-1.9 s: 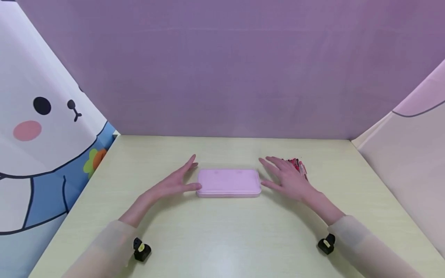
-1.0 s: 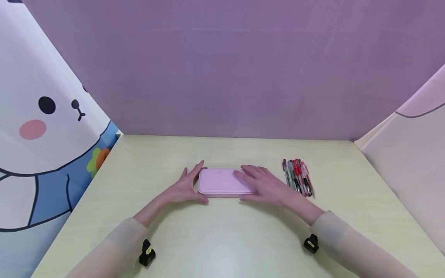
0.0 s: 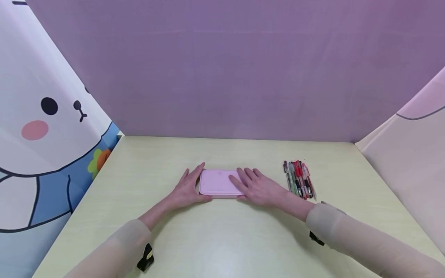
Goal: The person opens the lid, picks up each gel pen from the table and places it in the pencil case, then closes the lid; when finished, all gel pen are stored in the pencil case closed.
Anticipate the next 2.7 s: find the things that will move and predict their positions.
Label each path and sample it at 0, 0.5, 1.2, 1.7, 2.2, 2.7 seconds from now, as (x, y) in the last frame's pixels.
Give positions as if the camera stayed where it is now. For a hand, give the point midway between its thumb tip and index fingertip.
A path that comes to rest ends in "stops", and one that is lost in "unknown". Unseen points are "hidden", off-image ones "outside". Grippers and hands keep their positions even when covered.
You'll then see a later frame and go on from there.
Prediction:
right hand: (233, 188) (233, 188) (234, 188) (234, 185) (234, 178) (236, 160)

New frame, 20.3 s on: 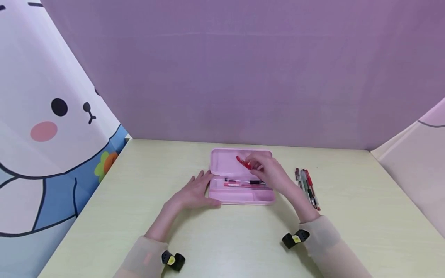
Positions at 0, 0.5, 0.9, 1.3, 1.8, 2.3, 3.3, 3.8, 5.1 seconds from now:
red-capped gel pen: (253, 170) (246, 176) (246, 177) stops
red-capped gel pen: (313, 190) (313, 190) (313, 190) (313, 190) (313, 190) (313, 190) (312, 189) (315, 185) (254, 167)
right hand: (247, 167) (244, 176) (244, 177) (248, 173) (282, 161) (307, 167) (308, 180) (314, 178) (248, 164)

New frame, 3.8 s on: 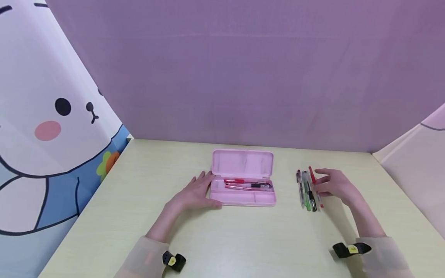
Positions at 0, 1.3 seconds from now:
red-capped gel pen: (316, 187) (256, 168)
right hand: (315, 180) (250, 166)

